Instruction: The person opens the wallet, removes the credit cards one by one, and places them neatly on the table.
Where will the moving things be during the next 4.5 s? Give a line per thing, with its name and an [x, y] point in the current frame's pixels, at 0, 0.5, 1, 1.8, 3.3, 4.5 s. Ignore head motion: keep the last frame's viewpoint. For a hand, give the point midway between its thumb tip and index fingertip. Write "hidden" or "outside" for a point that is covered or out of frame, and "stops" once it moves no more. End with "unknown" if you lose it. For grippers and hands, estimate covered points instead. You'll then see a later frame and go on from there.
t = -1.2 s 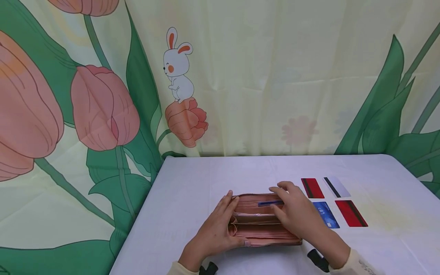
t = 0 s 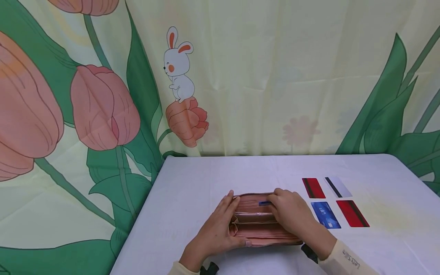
dark blue card with silver stripe: [265, 204] [266, 205] [265, 206] [265, 204] [283, 193] [334, 222]
right hand: [271, 205] [271, 206] [270, 206] [270, 203] [290, 188] [343, 211]

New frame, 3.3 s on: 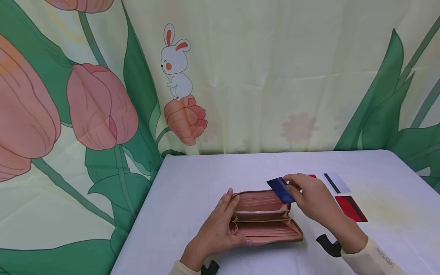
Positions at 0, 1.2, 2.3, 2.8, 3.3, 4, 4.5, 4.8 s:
dark blue card with silver stripe: [282, 190] [344, 225] [361, 258] [363, 260] [351, 253] stops
right hand: [289, 185] [341, 206] [353, 240] [355, 243] [354, 241] [332, 215] [304, 201] [288, 195]

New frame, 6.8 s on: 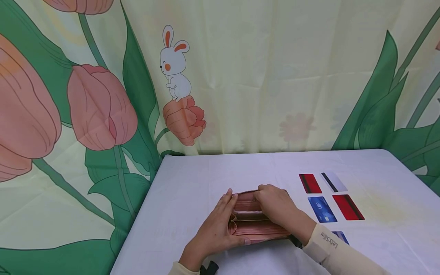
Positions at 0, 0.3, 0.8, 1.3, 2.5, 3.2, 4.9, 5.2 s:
red card with black stripe: hidden hidden [250, 198] [252, 196] [287, 185] [336, 200] [377, 253] [377, 253]
right hand: [260, 202] [261, 204] [260, 200] [260, 196] [297, 182] [348, 199] [392, 249] [383, 236]

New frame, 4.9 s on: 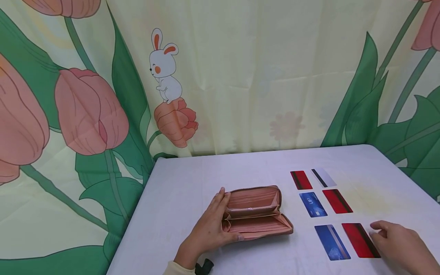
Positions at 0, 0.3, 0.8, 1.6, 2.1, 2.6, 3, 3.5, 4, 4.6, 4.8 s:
left hand: [238, 215] [239, 215] [239, 215] [239, 216] [240, 215] [239, 213] [240, 212] [240, 212] [238, 213] [233, 205] [232, 202]
right hand: [379, 239] [370, 226] [355, 206] [306, 193] [266, 206] [254, 213] [255, 213] [254, 212] [252, 214] [251, 208] [253, 202]

